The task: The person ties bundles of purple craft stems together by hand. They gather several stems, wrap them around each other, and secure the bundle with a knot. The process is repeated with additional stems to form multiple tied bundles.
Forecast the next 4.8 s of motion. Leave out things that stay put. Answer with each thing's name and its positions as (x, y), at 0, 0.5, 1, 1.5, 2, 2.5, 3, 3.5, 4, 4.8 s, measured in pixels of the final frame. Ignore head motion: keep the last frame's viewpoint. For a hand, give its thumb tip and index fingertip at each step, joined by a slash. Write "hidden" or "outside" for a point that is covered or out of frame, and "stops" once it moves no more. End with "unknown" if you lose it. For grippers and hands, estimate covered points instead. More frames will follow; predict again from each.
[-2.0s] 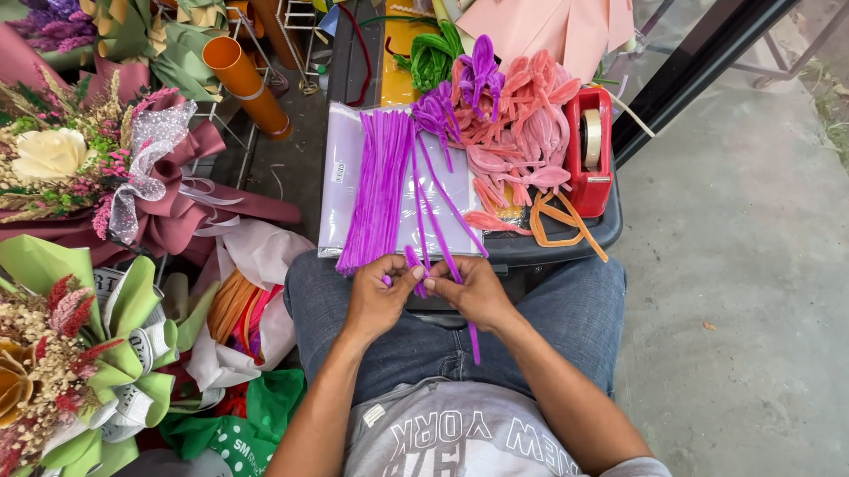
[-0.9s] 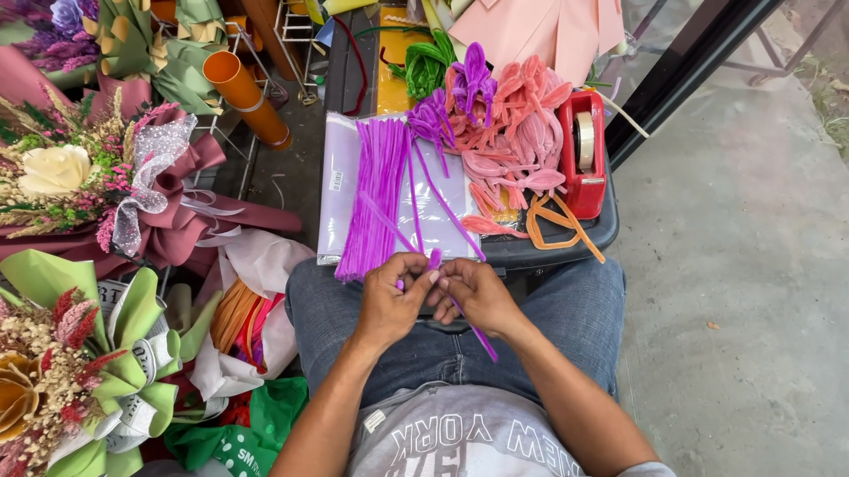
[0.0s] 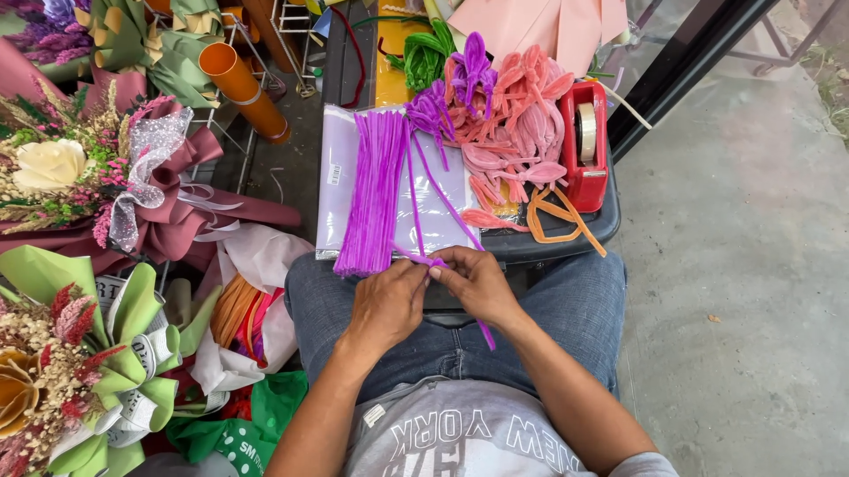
purple pipe cleaner petal bundle: (432, 265) (431, 272) (426, 277) (426, 283) (432, 290) (416, 312) (424, 300) (430, 305) (431, 279) (432, 281)
left hand: (421, 282)/(427, 283) (415, 281)/(421, 261) (418, 293)/(430, 285) (417, 292)/(424, 301) (434, 288)/(437, 305) (414, 253)/(423, 236) (426, 271)/(424, 259) (414, 267)/(421, 274) (425, 261)/(431, 259) (426, 267)/(430, 269)
right hand: (432, 271)/(432, 261) (433, 276)/(429, 278) (431, 270)/(423, 269) (430, 273)/(428, 275) (433, 271)/(433, 273) (423, 309)/(422, 308) (430, 305)/(428, 304) (441, 310)/(436, 308) (434, 275)/(432, 277) (439, 273)/(439, 276)

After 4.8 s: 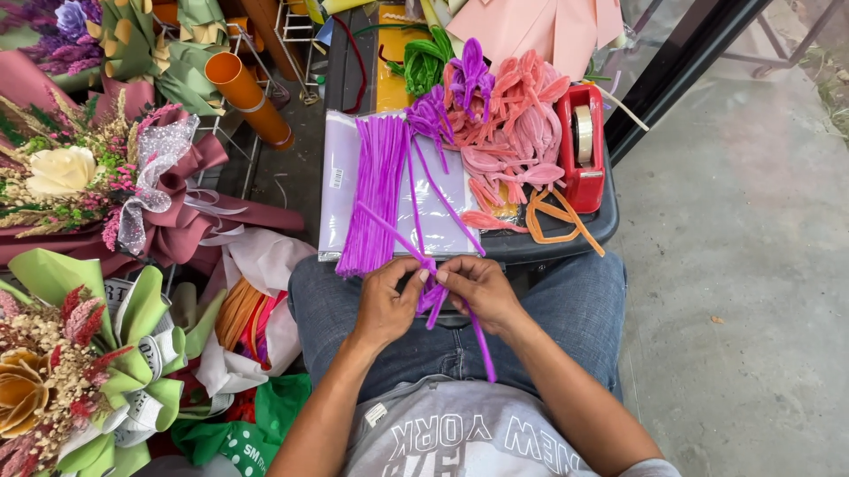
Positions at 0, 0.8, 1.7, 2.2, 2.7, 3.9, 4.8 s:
purple pipe cleaner petal bundle: (431, 281) (438, 282) (437, 282) (434, 283) (437, 285) (423, 284) (452, 305)
left hand: (425, 267)/(429, 269) (433, 282)/(439, 287) (435, 279)/(439, 285) (434, 281)/(440, 290) (440, 289)/(442, 295) (426, 277)/(433, 292) (452, 314)/(445, 331)
right hand: (438, 273)/(438, 276) (440, 274)/(437, 273) (442, 283)/(444, 271) (437, 283)/(442, 262) (438, 283)/(442, 275) (449, 306)/(444, 276) (486, 227)/(471, 217)

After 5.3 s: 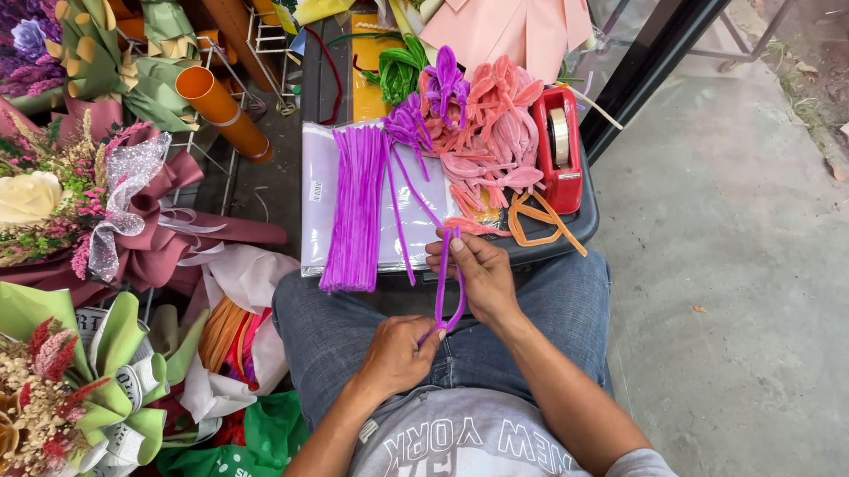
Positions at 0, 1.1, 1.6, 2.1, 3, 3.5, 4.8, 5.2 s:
purple pipe cleaner petal bundle: (442, 315) (447, 303) (441, 308) (440, 305) (442, 290) (415, 278) (429, 293) (427, 286)
left hand: (441, 332)/(425, 348) (445, 311)/(455, 328) (444, 306)/(448, 336) (442, 299)/(444, 328) (440, 299)/(449, 300) (412, 282)/(421, 285) (423, 295)/(434, 291) (431, 291)/(439, 289)
right hand: (452, 240)/(437, 232) (474, 203)/(472, 206) (460, 216)/(456, 236) (453, 234)/(440, 259) (479, 226)/(455, 232) (428, 280)/(428, 278) (436, 295)/(442, 305) (435, 270)/(440, 293)

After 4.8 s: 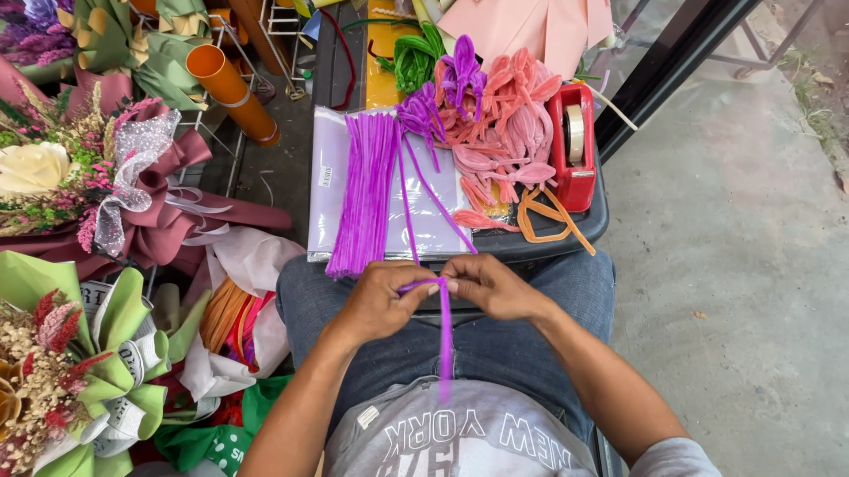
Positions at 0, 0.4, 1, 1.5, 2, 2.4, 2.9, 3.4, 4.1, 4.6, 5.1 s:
purple pipe cleaner petal bundle: (439, 284) (436, 277) (417, 268) (436, 270) (452, 283) (445, 282) (445, 281) (440, 278) (439, 279) (436, 282) (448, 283)
left hand: (432, 285)/(444, 282) (441, 282)/(450, 280) (421, 275)/(425, 271) (430, 280)/(434, 268) (433, 292)/(436, 284) (435, 294)/(438, 295) (432, 298)/(435, 306) (432, 294)/(436, 295) (437, 299)/(442, 303) (431, 297)/(441, 312) (442, 304)/(439, 330)
right hand: (445, 286)/(451, 297) (445, 261)/(449, 284) (496, 247)/(480, 270) (459, 242)/(447, 244) (449, 277)/(448, 285) (440, 273)/(441, 277) (440, 286)/(441, 291) (436, 280)/(437, 279) (441, 270)/(443, 272) (437, 270)/(438, 275) (443, 271)/(445, 280)

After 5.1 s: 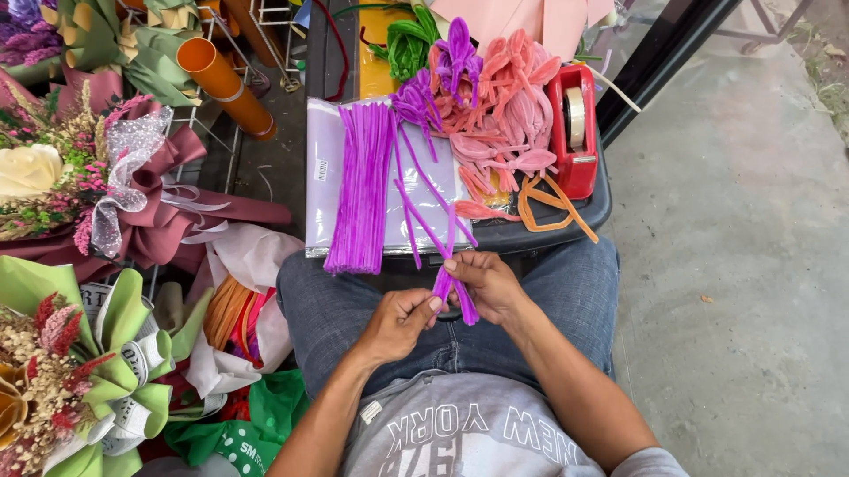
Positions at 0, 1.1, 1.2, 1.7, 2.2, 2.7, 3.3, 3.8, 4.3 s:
left hand: (441, 296)/(438, 324) (436, 288)/(443, 307) (440, 289)/(445, 308) (441, 294)/(441, 309) (437, 298)/(434, 323) (431, 294)/(434, 315) (438, 293)/(444, 307) (438, 297)/(442, 310) (445, 289)/(450, 304)
right hand: (442, 263)/(444, 272) (443, 279)/(446, 274) (437, 278)/(440, 275) (438, 278)/(442, 281) (436, 282)/(439, 285) (441, 284)/(444, 278) (436, 280)/(442, 275) (434, 282)/(440, 278) (437, 291)/(441, 287)

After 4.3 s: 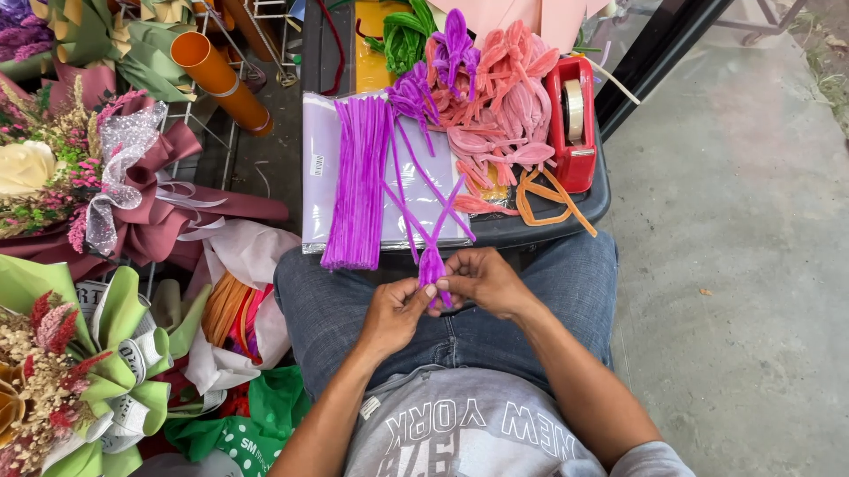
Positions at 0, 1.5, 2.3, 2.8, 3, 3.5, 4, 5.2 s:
purple pipe cleaner petal bundle: (431, 265) (427, 265) (436, 284) (437, 277) (436, 275) (433, 270) (440, 279) (434, 270)
left hand: (442, 284)/(447, 299) (428, 295)/(430, 312) (439, 312)/(438, 335) (436, 298)/(434, 322) (435, 294)/(434, 320) (432, 292)/(436, 313) (439, 304)/(437, 326) (434, 289)/(436, 312)
right hand: (434, 286)/(438, 282) (417, 283)/(422, 280) (435, 268)/(437, 272) (434, 261)/(440, 263) (434, 260)/(440, 258) (425, 268)/(434, 259) (440, 258)/(437, 265) (439, 256)/(435, 247)

